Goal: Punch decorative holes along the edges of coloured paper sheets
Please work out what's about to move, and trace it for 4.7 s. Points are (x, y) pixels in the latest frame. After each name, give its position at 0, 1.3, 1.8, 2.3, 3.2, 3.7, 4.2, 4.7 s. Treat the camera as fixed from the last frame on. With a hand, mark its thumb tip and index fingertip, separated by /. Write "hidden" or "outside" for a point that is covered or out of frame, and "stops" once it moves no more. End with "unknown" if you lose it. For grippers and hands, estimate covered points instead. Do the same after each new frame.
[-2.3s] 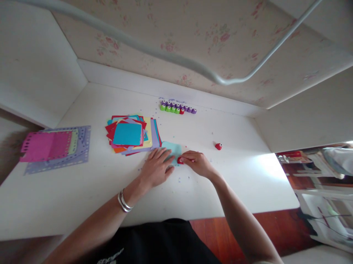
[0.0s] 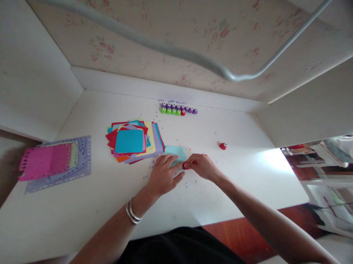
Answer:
red craft punch: (186, 166) (190, 167) (192, 169) (219, 150) (217, 151) stops
red craft punch: (223, 146) (223, 146) (223, 146) (223, 146) (226, 146) (229, 146) (228, 146) (232, 150)
right hand: (186, 164)/(185, 167) (193, 165)/(189, 168) (195, 172)/(189, 167) (220, 152)/(219, 146) (230, 147)/(226, 143) (221, 152)/(217, 150) (229, 144)/(225, 142) (235, 149)/(232, 145)

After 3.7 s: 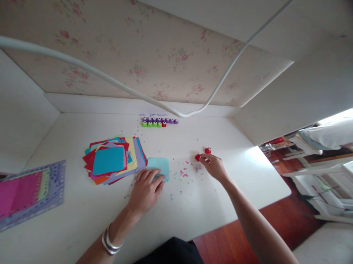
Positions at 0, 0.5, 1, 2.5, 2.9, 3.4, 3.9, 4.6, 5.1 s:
red craft punch: (199, 158) (199, 158) (199, 158) (210, 157) stops
red craft punch: (208, 151) (208, 151) (211, 155) hidden (214, 157) stops
red craft punch: (164, 124) (164, 124) (164, 124) (164, 124) (164, 124) (171, 135) (178, 165) (174, 170) (173, 171)
left hand: (162, 182)/(166, 178) (162, 182)/(166, 178) (163, 182)/(166, 178) (162, 183)/(166, 179) (158, 180)/(161, 175) (156, 176)/(152, 166) (154, 177)/(154, 160) (156, 170)/(155, 170) (156, 171)/(155, 172)
right hand: (202, 159)/(199, 157) (209, 150)/(206, 148) (215, 154)/(212, 149) (208, 156)/(206, 154) (175, 133)/(170, 128) (173, 136)/(170, 135) (180, 168)/(179, 163) (175, 174)/(174, 166) (172, 175)/(172, 167)

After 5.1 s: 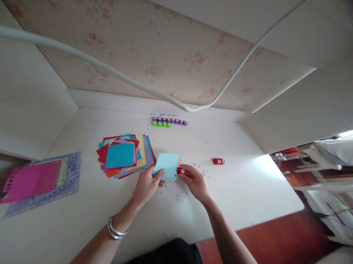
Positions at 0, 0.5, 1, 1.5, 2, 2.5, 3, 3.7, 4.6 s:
left hand: (165, 169)/(163, 170) (165, 170)/(163, 170) (164, 170)/(163, 171) (165, 171)/(164, 173) (164, 170)/(163, 172) (168, 174)/(165, 167) (171, 185)/(174, 178) stops
right hand: (181, 175)/(180, 167) (180, 174)/(179, 167) (180, 174)/(179, 167) (181, 172)/(180, 165) (179, 172)/(177, 166) (180, 172)/(176, 170) (180, 171)/(177, 173) (180, 174)/(177, 176) (179, 174)/(179, 177)

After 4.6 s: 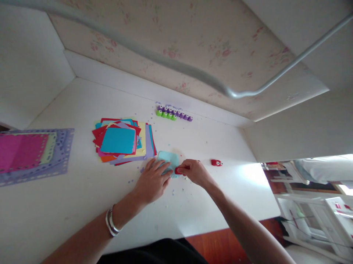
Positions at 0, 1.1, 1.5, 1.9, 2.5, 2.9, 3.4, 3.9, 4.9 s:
red craft punch: (179, 171) (189, 171) (214, 161) stops
green craft punch: (173, 117) (173, 117) (173, 117) (173, 117) (173, 117) (173, 117) (185, 138) (184, 167) (175, 166)
left hand: (170, 178)/(174, 173) (171, 178)/(175, 173) (171, 178)/(176, 174) (172, 178)/(176, 174) (171, 179)/(175, 174) (164, 169)/(167, 164) (167, 167)/(164, 156) (162, 165)/(162, 152) (157, 169)/(164, 155)
right hand: (179, 169)/(179, 173) (189, 173)/(186, 171) (217, 164)/(212, 160) (215, 165)/(210, 161) (200, 149)/(196, 143) (180, 120)/(176, 112) (188, 139)/(187, 135) (189, 172)/(188, 165) (181, 169)/(178, 164)

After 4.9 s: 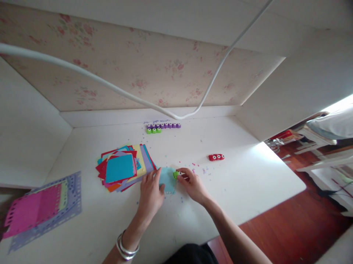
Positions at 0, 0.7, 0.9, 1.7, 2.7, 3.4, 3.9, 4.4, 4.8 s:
green craft punch: (176, 175) (176, 171) (176, 170) (182, 169) (180, 175) (175, 179) stops
left hand: (160, 183)/(161, 168) (160, 185)/(163, 170) (159, 184)/(160, 166) (163, 175)/(160, 173) (163, 175)/(160, 176) (165, 176)/(160, 170) (174, 191)/(171, 179) stops
right hand: (179, 176)/(177, 172) (182, 169)/(179, 169) (180, 168)/(177, 169) (187, 168)/(183, 167) (182, 178)/(180, 172) (178, 182)/(175, 177) (178, 177)/(176, 178) stops

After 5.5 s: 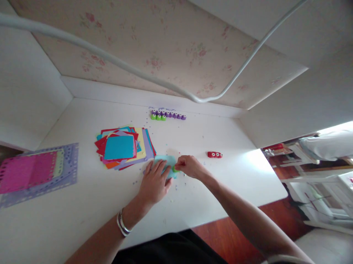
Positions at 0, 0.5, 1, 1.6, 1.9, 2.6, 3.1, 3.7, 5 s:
green craft punch: (175, 169) (176, 170) (185, 169) (199, 160) (221, 147) (211, 148) stops
green craft punch: (163, 118) (163, 118) (163, 118) (163, 118) (163, 118) (163, 118) (163, 118) (167, 125) (182, 163)
left hand: (171, 178)/(172, 168) (171, 177)/(173, 169) (171, 176)/(173, 168) (171, 176)/(173, 168) (171, 176)/(173, 168) (171, 175)/(173, 168) (170, 175)/(173, 168) (167, 174)/(170, 167) (160, 171)/(166, 161)
right hand: (176, 168)/(178, 170) (177, 168)/(177, 169) (188, 163)/(185, 161) (203, 162)/(198, 159) (224, 148)/(221, 146) (215, 145)/(211, 144) (173, 130)/(169, 124) (168, 126)/(166, 125) (187, 160)/(182, 159)

